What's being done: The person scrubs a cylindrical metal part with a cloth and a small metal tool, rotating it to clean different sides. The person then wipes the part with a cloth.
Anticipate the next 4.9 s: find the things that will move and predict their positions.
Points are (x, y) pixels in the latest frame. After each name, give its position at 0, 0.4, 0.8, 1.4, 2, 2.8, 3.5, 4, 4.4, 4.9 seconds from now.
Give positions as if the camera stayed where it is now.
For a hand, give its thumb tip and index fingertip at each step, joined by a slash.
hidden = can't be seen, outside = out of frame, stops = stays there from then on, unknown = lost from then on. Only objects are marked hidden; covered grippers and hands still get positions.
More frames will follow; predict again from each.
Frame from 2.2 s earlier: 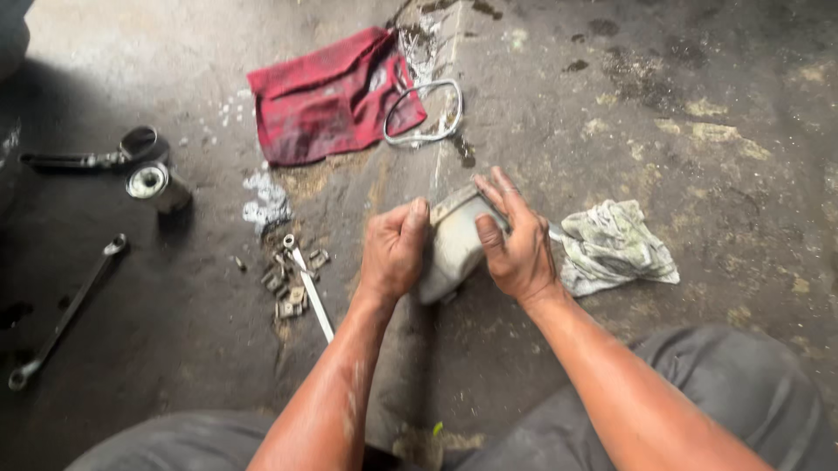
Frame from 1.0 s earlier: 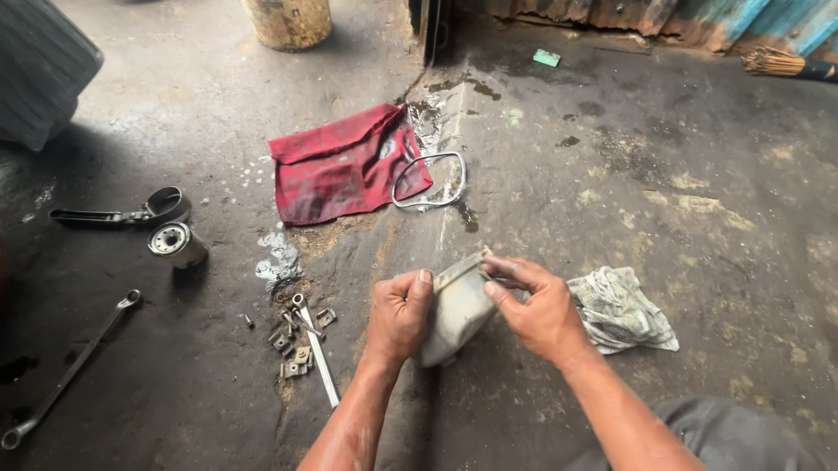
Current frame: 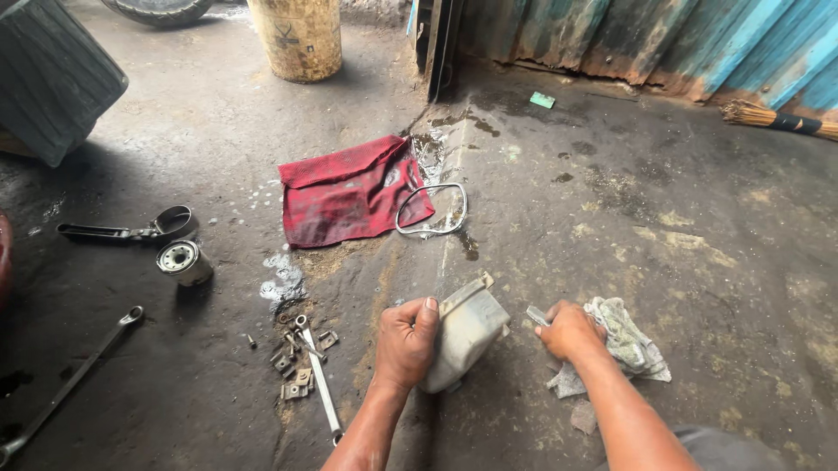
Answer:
gray metal pan-shaped cover: (463, 334) (465, 332) (471, 325) (481, 331) (478, 332) (478, 335) (475, 330) (474, 331) (476, 323) (475, 322)
flat steel scraper blade: (541, 318) (541, 308) (529, 292) (517, 284) (516, 295) (510, 313) (500, 320) (502, 305) (503, 295) (498, 319)
left hand: (433, 301)/(425, 329) (434, 301)/(428, 328) (439, 298)/(435, 331) (464, 303)/(454, 328) (458, 303)/(453, 327) (454, 303)/(453, 330) (452, 302)/(451, 327) (445, 289)/(449, 319) (454, 288)/(462, 315) (450, 286)/(460, 311)
right hand: (537, 332)/(550, 321) (534, 316)/(550, 313) (510, 300)/(513, 280) (501, 301)/(508, 284) (498, 307)/(505, 289) (493, 320)/(501, 295) (485, 332)/(485, 303) (493, 320)/(485, 296) (484, 311)/(482, 282) (480, 329)/(481, 294)

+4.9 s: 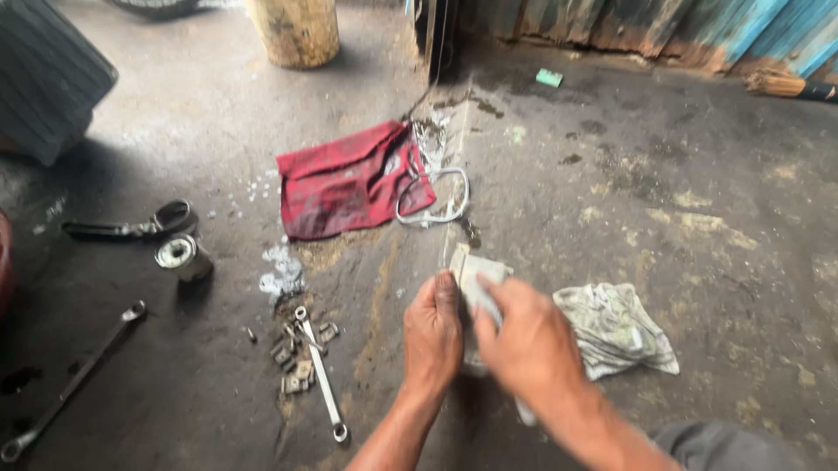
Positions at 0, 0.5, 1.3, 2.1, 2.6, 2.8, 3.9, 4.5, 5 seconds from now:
gray metal pan-shaped cover: (474, 311) (471, 314) (463, 315) (461, 317) (469, 311) (466, 314) (465, 323) (461, 306) (444, 291)
dirty white rag: (617, 330) (617, 330) (617, 330) (617, 330) (617, 330) (617, 330) (483, 252) (520, 251) (513, 233)
flat steel scraper blade: (490, 311) hidden hidden hidden (514, 264) (580, 261) (647, 274) stops
left hand: (446, 273)/(459, 299) (435, 270)/(447, 309) (437, 272)/(449, 296) (437, 271)/(445, 299) (434, 271)/(439, 308) (428, 270)/(430, 307) (436, 274)/(433, 314) (393, 260)/(406, 302) (346, 258)/(377, 273)
right hand: (478, 319)/(480, 282) (493, 307)/(485, 274) (471, 287)/(461, 259) (475, 282)/(462, 260) (511, 273)/(509, 247) (588, 271)/(589, 250) (493, 272)/(492, 269) (537, 264)/(536, 246) (540, 269)/(511, 261)

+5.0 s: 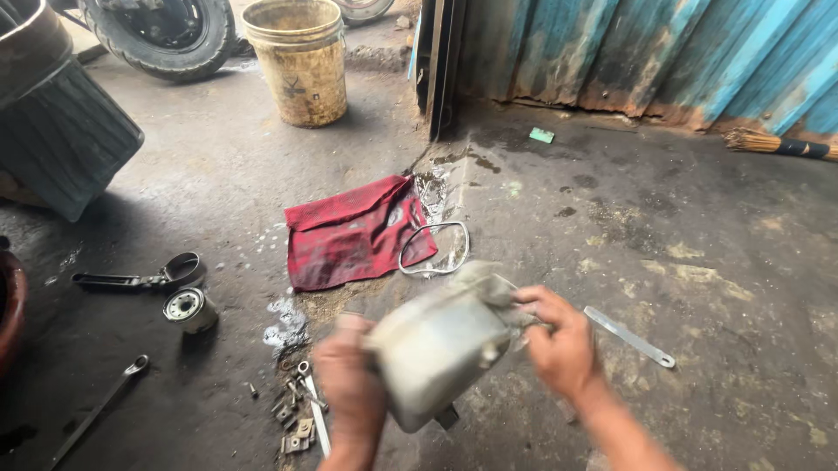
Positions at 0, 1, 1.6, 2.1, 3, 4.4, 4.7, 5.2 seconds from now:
gray metal pan-shaped cover: (443, 349) (516, 395) (457, 347) (451, 351) (461, 375) (465, 376) (470, 372) (470, 369)
dirty white rag: (504, 298) (529, 290) (505, 327) (595, 335) (597, 349) stops
left hand: (348, 319)/(377, 333) (525, 378)/(488, 372) (424, 327)/(398, 363) (398, 323)/(406, 355) (447, 339)/(446, 370) (443, 339)/(438, 368) stops
right hand: (534, 326)/(505, 318) (533, 288)/(539, 272) (496, 307)/(501, 297) (596, 347)/(620, 311) (486, 383)/(474, 359) (468, 393)/(485, 338) (475, 385)/(500, 329) (479, 433)/(494, 368)

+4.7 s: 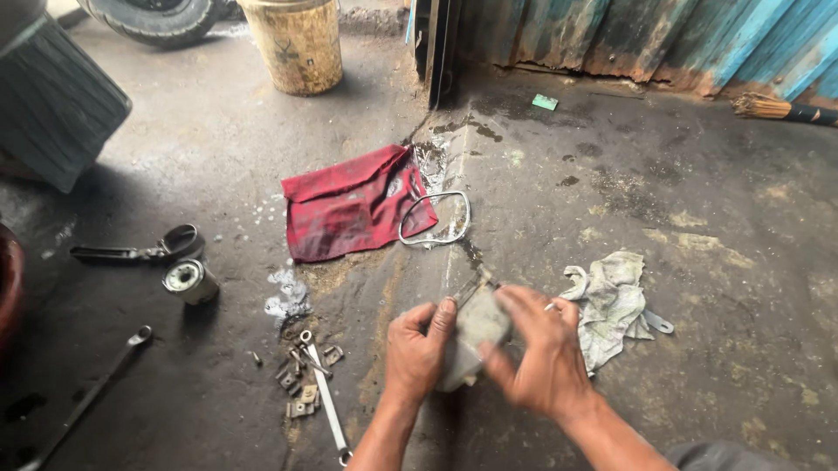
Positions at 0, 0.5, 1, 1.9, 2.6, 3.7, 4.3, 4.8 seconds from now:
gray metal pan-shaped cover: (471, 335) (472, 332) (466, 333) (467, 339) (470, 335) (476, 319) (463, 327) (456, 324)
left hand: (450, 302)/(435, 333) (448, 299)/(434, 332) (439, 300)/(437, 331) (453, 306)/(447, 333) (455, 305)/(454, 329) (461, 298)/(465, 330) (449, 297)/(452, 319) (442, 293)/(446, 322)
right hand: (477, 346)/(501, 292) (480, 391)/(495, 330) (478, 400)/(482, 347) (439, 413)/(469, 324) (449, 415)/(472, 330) (463, 375)/(479, 307) (452, 381)/(467, 313) (459, 390)/(470, 324)

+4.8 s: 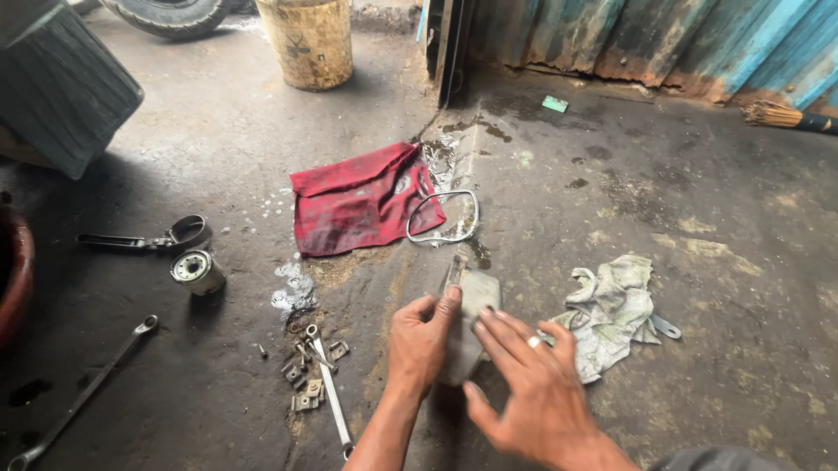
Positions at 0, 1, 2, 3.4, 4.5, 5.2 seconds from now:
small piece of sandpaper: (486, 314) hidden (501, 289) hidden (508, 299) hidden
left hand: (455, 291)/(457, 321) (465, 300)/(462, 327) (463, 308)/(456, 336) (466, 311)/(459, 334) (454, 308)/(445, 333) (450, 300)/(440, 329)
right hand: (471, 388)/(483, 323) (476, 374)/(492, 317) (470, 322)/(508, 289) (456, 398)/(478, 319) (487, 339)/(512, 301) (479, 349)/(500, 309)

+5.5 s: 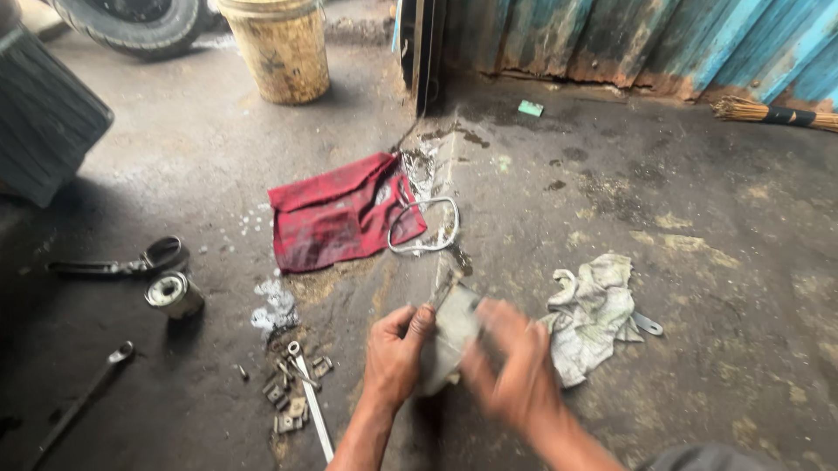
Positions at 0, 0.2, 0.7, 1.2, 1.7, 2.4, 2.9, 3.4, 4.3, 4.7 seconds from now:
gray metal pan-shaped cover: (449, 338) (452, 343) (452, 339) (453, 335) (452, 334) (457, 332) (453, 334) (453, 331) (454, 329) (436, 326)
small piece of sandpaper: hidden hidden hidden (452, 327) (457, 332) (466, 328) (469, 339) (464, 335) (468, 343) hidden
left hand: (429, 312)/(427, 339) (432, 311)/(422, 338) (432, 314)/(432, 331) (437, 312)/(424, 341) (433, 312)/(432, 335) (438, 311)/(438, 329) (432, 306)/(438, 330) (433, 307)/(437, 330) (436, 306)/(434, 336) (407, 298)/(421, 321)
right hand: (463, 356)/(479, 317) (461, 369)/(483, 321) (459, 372)/(478, 319) (440, 399)/(458, 338) (440, 395)/(460, 341) (455, 370)/(462, 331) (458, 366)/(455, 334) (454, 364)/(450, 331) (453, 364)/(450, 335) (505, 391)/(518, 350)

